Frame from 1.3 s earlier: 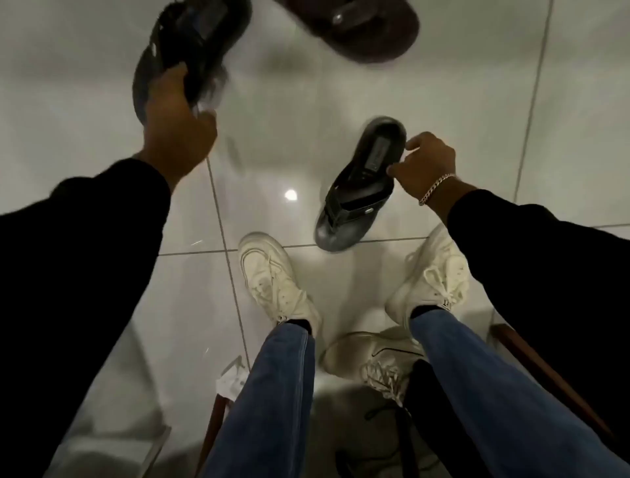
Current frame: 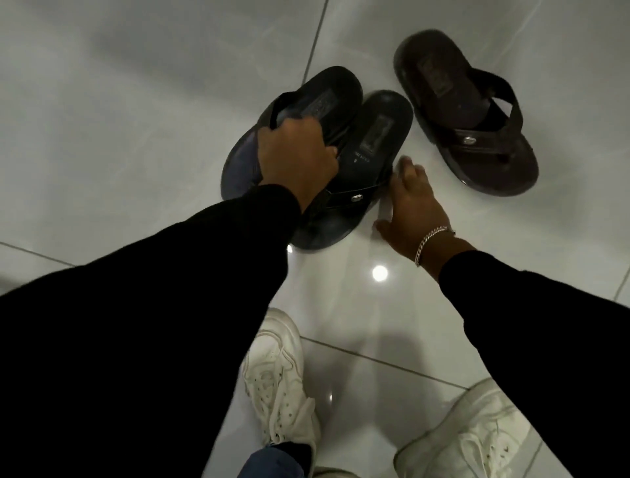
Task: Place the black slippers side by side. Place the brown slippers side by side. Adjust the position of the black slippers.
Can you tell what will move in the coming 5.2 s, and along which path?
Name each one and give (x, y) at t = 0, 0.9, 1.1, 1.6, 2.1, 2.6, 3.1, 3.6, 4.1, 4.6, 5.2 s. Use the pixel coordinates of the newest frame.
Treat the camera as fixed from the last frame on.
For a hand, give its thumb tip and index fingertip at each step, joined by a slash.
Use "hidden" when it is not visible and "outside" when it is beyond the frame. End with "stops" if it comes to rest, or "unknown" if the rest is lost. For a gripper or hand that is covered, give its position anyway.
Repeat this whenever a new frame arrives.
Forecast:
black slipper: (287, 133) (198, 45) (197, 54) (197, 42) (233, 54) (233, 54) (233, 54) (233, 54) (233, 54) (233, 54) (204, 35)
black slipper: (356, 169) (279, 67) (281, 70) (280, 72) (303, 96) stops
brown slipper: (466, 113) (466, 113) (466, 113) (466, 113) (466, 113) (501, 111) (565, 144) (572, 164) (597, 171) (616, 154) (594, 158)
left hand: (333, 140)/(311, 129) (242, 40)/(239, 44) (247, 66)/(231, 52) (251, 57)/(245, 34) (439, 109)/(421, 90) (536, 111)/(515, 93) (598, 144)/(559, 99) (597, 174)/(553, 121) (618, 173)/(603, 151) (502, 137)/(487, 106) (251, 79)/(221, 49)
right hand: (380, 223)/(393, 166) (350, 218)/(375, 138) (350, 216)/(376, 136) (349, 217)/(378, 135) (475, 233)/(461, 219) outside outside outside outside outside (385, 201)/(401, 143)

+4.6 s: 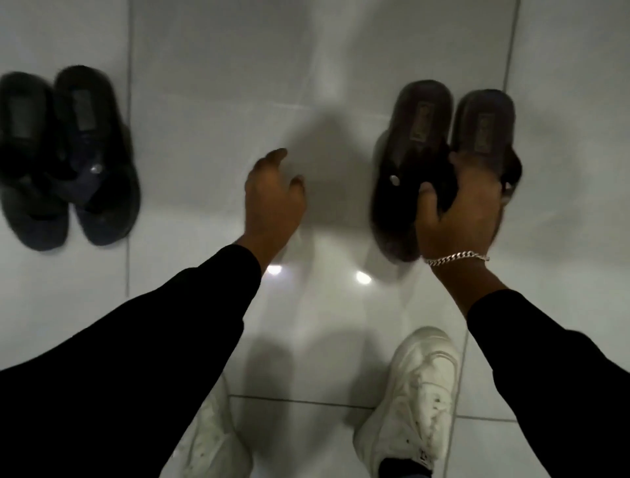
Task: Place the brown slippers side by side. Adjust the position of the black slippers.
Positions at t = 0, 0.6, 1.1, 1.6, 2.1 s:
black slipper: (28, 160) outside outside stops
black slipper: (96, 155) (96, 155) (80, 158) (87, 143) (87, 147)
brown slipper: (411, 169) (390, 177) stops
brown slipper: (480, 172) (380, 243) stops
left hand: (298, 178)/(282, 152) (64, 173)/(35, 150) (35, 170)/outside (35, 154)/(30, 155) (35, 148)/(27, 152)
right hand: (429, 186)/(452, 156) (232, 249)/(233, 194) (238, 247)/(236, 192) (240, 240)/(236, 192) (232, 243)/(233, 189)

